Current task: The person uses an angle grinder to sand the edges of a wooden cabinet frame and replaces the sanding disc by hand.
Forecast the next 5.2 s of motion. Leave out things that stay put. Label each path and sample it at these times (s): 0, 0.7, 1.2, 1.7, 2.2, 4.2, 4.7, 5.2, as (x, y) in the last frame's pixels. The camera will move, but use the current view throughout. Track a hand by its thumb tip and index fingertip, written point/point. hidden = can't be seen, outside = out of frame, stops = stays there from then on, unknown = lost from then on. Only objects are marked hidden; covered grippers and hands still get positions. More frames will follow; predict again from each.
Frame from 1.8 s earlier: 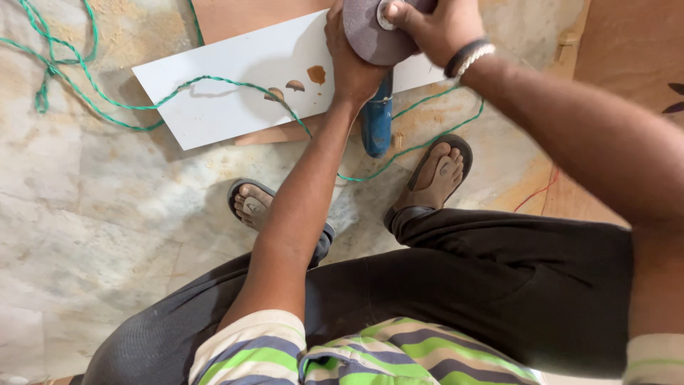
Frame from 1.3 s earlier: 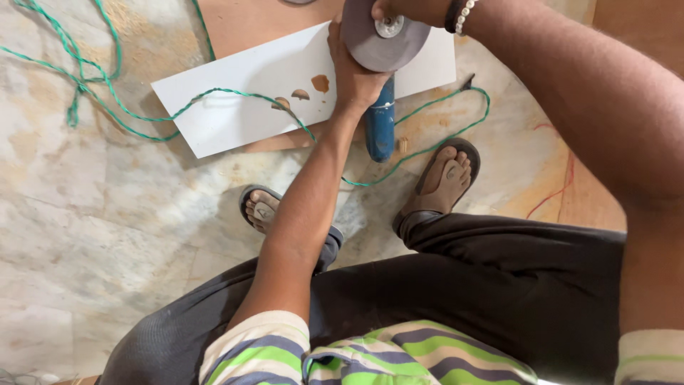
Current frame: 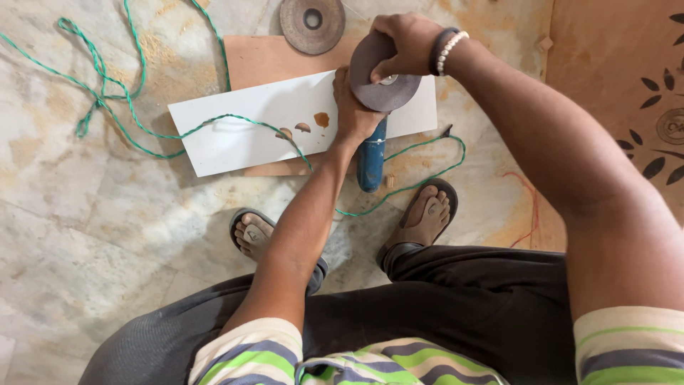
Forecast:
right hand: (380, 79)/(380, 36) (380, 66)/(394, 49) (380, 72)/(385, 40) (387, 78)/(395, 41) (387, 69)/(403, 55) (376, 65)/(396, 43) (376, 63)/(390, 48) unknown

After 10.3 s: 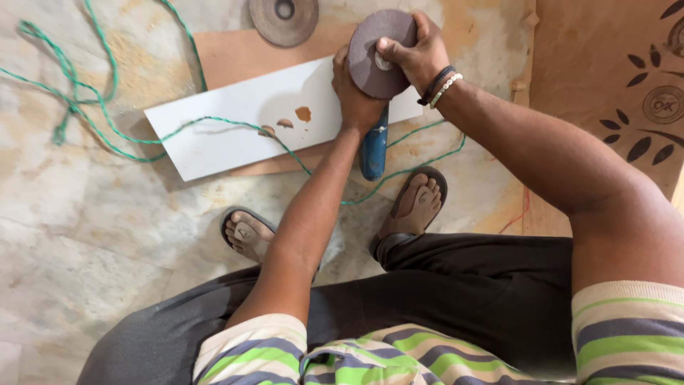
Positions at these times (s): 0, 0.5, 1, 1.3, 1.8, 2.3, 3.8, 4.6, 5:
blue angle grinder: (375, 124) (378, 123) (372, 127) (377, 126) (365, 62) outside hidden outside outside
sanding disc with blue backing: (384, 55) (384, 55) (388, 59) (390, 57) outside outside hidden outside outside
left hand: (397, 82)/(358, 45) (397, 86)/(360, 45) (393, 89)/(365, 51) (400, 88)/(362, 52) (386, 92)/(374, 67) (573, 70)/outside unknown
right hand: (377, 44)/(393, 28) (380, 57)/(380, 10) (375, 60)/(389, 27) (385, 38)/(396, 21) outside/(404, 12) outside unknown

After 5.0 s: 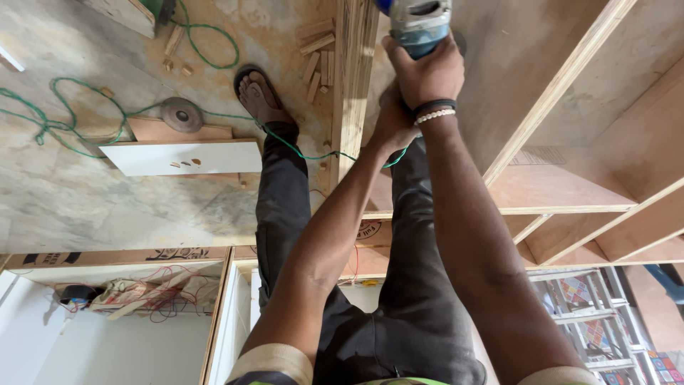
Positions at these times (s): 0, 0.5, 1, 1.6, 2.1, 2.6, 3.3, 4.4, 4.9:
blue angle grinder: (418, 34) (392, 44) (461, 56) (393, 51) (391, 40) (424, 52) (412, 62) (507, 77) (497, 78)
sanding disc with blue backing: (383, 5) (355, 10) (431, 21) hidden hidden (394, 22) (379, 31) (493, 39) (485, 38)
left hand: (441, 112)/(420, 70) (430, 113)/(416, 79) (468, 129)/(448, 85) (421, 118)/(408, 86) (417, 108)/(396, 72) (425, 120)/(404, 86) (431, 122)/(419, 98) (491, 135)/(479, 102) (477, 139)/(468, 112)
right hand: (388, 42)/(424, 34) (374, 52)/(411, 39) (435, 59)/(463, 61) (370, 58)/(404, 53) (363, 42)/(397, 38) (393, 51)/(420, 51) (392, 65)/(422, 56) (496, 73)/(505, 78) (487, 74)/(496, 80)

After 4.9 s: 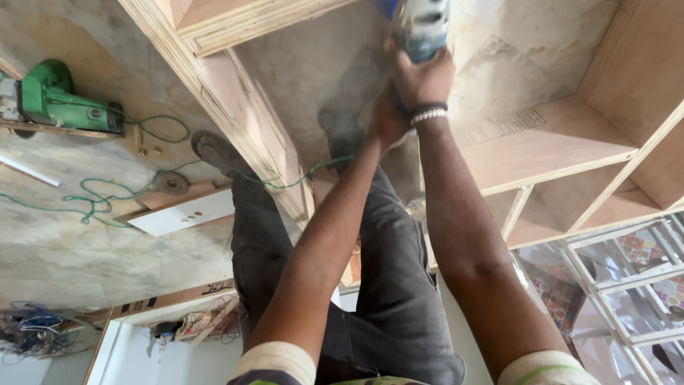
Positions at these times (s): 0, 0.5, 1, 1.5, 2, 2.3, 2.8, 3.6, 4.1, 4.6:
blue angle grinder: (421, 43) (440, 62) (370, 66) (458, 93) (413, 66) (448, 61) (424, 68) (438, 74) (414, 129) (383, 91)
sanding disc with blue backing: (388, 9) (414, 18) (342, 21) (462, 40) (378, 31) (383, 31) (391, 31) (414, 36) (447, 61) (395, 45)
green power cord: (139, 190) (139, 190) (139, 190) (139, 190) (139, 190) (139, 190) (139, 190) (139, 190) (215, 205) (2, 172)
left hand: (433, 113)/(415, 86) (436, 129)/(418, 103) (408, 141)/(391, 115) (439, 151)/(418, 125) (425, 133)/(407, 106) (446, 127)/(427, 103) (435, 133)/(423, 109) (425, 140)/(400, 111) (221, 213)/(216, 206) (5, 169)/outside
right hand: (393, 49)/(418, 47) (409, 68)/(425, 71) (355, 85)/(388, 69) (432, 93)/(444, 89) (386, 74)/(415, 72) (423, 65)/(441, 62) (401, 83)/(426, 77) (414, 67)/(425, 68) (439, 115)/(420, 103) (404, 78)/(398, 69)

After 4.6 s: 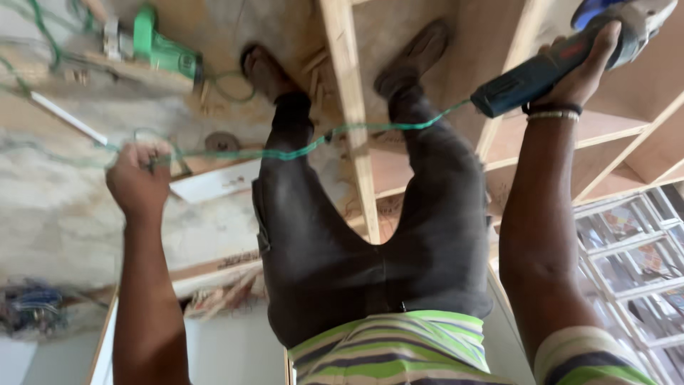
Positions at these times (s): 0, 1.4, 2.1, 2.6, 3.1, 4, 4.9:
blue angle grinder: (566, 59) (565, 25) (557, 32) (559, 25) (533, 75) outside outside
sanding disc with blue backing: (594, 11) hidden hidden hidden (558, 41) outside outside
green power cord: (155, 160) (280, 47) stops
left hand: (165, 155)/(151, 164) (513, 77)/(512, 44) (498, 76)/(500, 46) (514, 74)/(517, 37) (484, 107)/(488, 73) (412, 51)/(384, 24) outside
right hand: (615, 39)/(579, 38) (579, 3)/(557, 19) (572, 12)/(545, 25) (566, 0)/(540, 18) (531, 62)/(511, 68) outside outside

